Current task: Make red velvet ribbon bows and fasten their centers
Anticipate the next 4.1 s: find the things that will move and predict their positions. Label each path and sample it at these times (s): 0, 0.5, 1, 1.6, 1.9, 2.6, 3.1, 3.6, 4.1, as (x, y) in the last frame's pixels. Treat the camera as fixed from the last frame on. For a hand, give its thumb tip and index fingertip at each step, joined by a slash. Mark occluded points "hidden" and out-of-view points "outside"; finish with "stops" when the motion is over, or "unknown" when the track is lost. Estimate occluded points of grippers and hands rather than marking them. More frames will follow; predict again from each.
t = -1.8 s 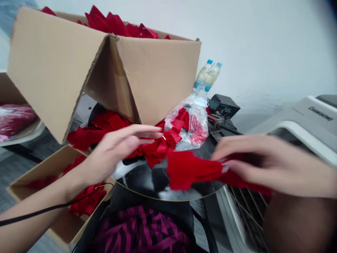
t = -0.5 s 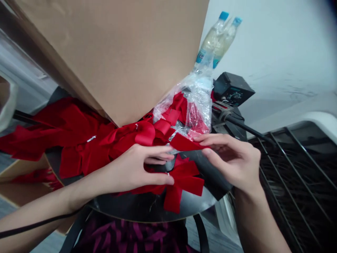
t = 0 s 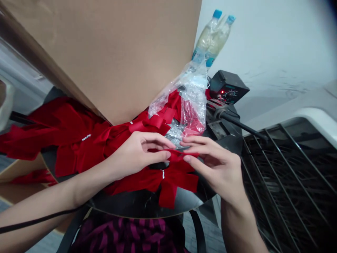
red velvet ribbon bow: (164, 179) (164, 179) (164, 179) (164, 179) (167, 174) (187, 159) (187, 143) (187, 150) (186, 151)
short red ribbon strip: (177, 153) (176, 153) (179, 150) (178, 158) (196, 194) (205, 158) (188, 151) stops
left hand: (176, 156)/(176, 148) (173, 153)/(175, 142) (173, 157)/(176, 150) (174, 165)/(176, 150) (166, 178)/(170, 169) (191, 174)/(187, 171) (186, 158)/(186, 142) (186, 148)/(170, 151) (185, 148)/(171, 150)
right hand: (186, 158)/(186, 150) (181, 163)/(181, 151) (184, 160)/(187, 154) (179, 161)/(179, 159) (192, 192)/(190, 194) (211, 155)/(210, 157) (195, 160)/(192, 163) (189, 159)/(187, 160) (191, 156)/(189, 158)

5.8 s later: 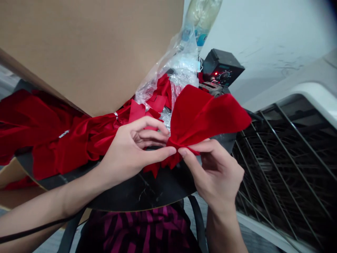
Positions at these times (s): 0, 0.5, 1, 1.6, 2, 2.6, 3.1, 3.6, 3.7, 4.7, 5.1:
red velvet ribbon bow: (179, 139) (174, 160) (171, 138) (169, 146) (164, 159) (155, 176) (158, 168) (158, 157) (160, 158) (162, 143) (162, 146)
short red ribbon strip: (177, 145) (177, 150) (178, 141) (176, 151) (169, 151) (164, 158) (165, 154) (166, 153) (167, 151) (166, 138) (166, 138)
left hand: (173, 157)/(168, 135) (177, 150)/(169, 160) (172, 149)/(159, 138) (170, 143)/(162, 142) (175, 152)/(163, 136) (170, 163)/(164, 140) (168, 163)/(164, 138) (170, 164)/(171, 140) (170, 159)/(170, 143) (167, 148)/(164, 132) (166, 144)/(165, 129)
right hand: (181, 152)/(185, 152) (187, 167)/(185, 171) (178, 164)/(184, 158) (188, 158)/(186, 153) (185, 168)/(172, 161) (169, 164)/(171, 162) (170, 159)/(166, 157) (179, 164)/(172, 161) (180, 164)/(171, 159) (178, 157)/(173, 155) (176, 152)/(170, 149)

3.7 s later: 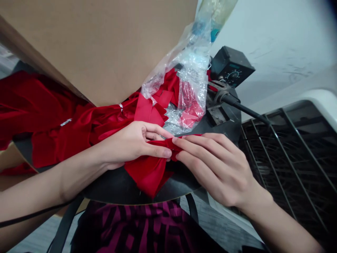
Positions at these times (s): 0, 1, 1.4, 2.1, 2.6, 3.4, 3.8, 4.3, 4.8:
red velvet ribbon bow: (166, 155) (168, 139) (168, 142) (168, 144) (163, 155) (160, 164) (171, 145) (169, 130) (168, 130)
short red ribbon strip: (173, 148) (172, 134) (173, 134) (173, 136) (171, 141) (169, 147) (172, 145) (169, 129) (168, 129)
left hand: (177, 156)/(176, 140) (173, 145)/(171, 128) (173, 140)/(172, 125) (173, 141)/(166, 129) (176, 151)/(165, 131) (173, 158)/(173, 146) (173, 155)/(171, 141) (170, 135)/(166, 125) (168, 133)/(165, 121)
right hand: (187, 162)/(177, 156) (184, 155)/(179, 152) (181, 149)/(177, 146) (184, 151)/(176, 150) (179, 144)/(172, 144) (173, 145)/(168, 147) (181, 154)/(183, 151) (179, 148)/(183, 138) (171, 143)/(168, 139)

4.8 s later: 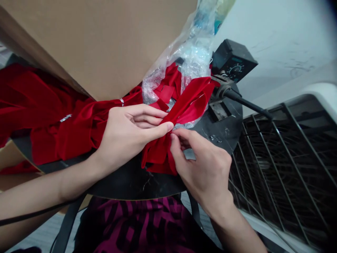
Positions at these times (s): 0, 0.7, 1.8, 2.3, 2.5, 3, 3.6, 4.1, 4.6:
red velvet ribbon bow: (172, 124) (172, 127) (166, 134) (167, 136) stops
black soldering iron: (242, 100) (242, 100) (233, 142) (210, 155) (208, 153) (205, 156) (211, 164) (203, 163) (200, 161)
left hand: (171, 128)/(168, 115) (172, 127)/(172, 121) (165, 136)/(172, 131) (165, 138)/(173, 132) (164, 138)/(172, 133) stops
right hand: (175, 137)/(172, 134) (221, 133)/(218, 131) (241, 141)/(242, 144) (204, 149)/(205, 149) (203, 148)/(204, 148) (197, 149)/(198, 149) (198, 160)/(203, 161) (195, 158)/(198, 156) (188, 155)/(192, 154)

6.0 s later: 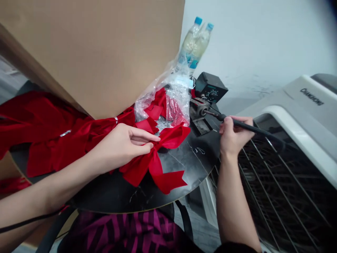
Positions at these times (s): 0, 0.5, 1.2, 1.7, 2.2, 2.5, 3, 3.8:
red velvet ribbon bow: (156, 145) (150, 166) outside outside outside outside hidden (21, 209)
black soldering iron: (228, 120) (214, 115) stops
left hand: (157, 148)/(162, 140) (152, 174)/(140, 157) outside outside outside outside unknown
right hand: (227, 117)/(231, 120) (203, 113)/(207, 110) (193, 152)/(192, 148) (118, 153)/(127, 149) (6, 214)/outside outside outside/(19, 177) (47, 216)/(70, 161)

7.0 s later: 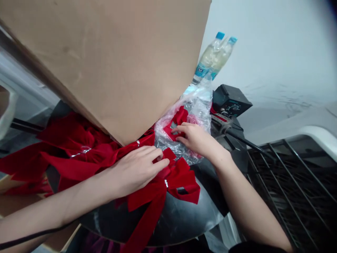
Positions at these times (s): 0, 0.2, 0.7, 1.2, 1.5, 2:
red velvet ribbon bow: (165, 184) (167, 183) (182, 190) stops
short red ribbon strip: (173, 131) (185, 128) (198, 172) (208, 180) (205, 175) (204, 174)
left hand: (160, 165)/(165, 165) (170, 182)/(170, 172) (214, 184)/(207, 174) (203, 177)/(205, 175) (204, 189)/(212, 170) (201, 183)/(209, 170)
right hand: (178, 136)/(171, 133) (184, 129)/(180, 127) (211, 180)/(208, 178) (209, 184)/(208, 177) (211, 184)/(212, 180) (210, 180)/(212, 171)

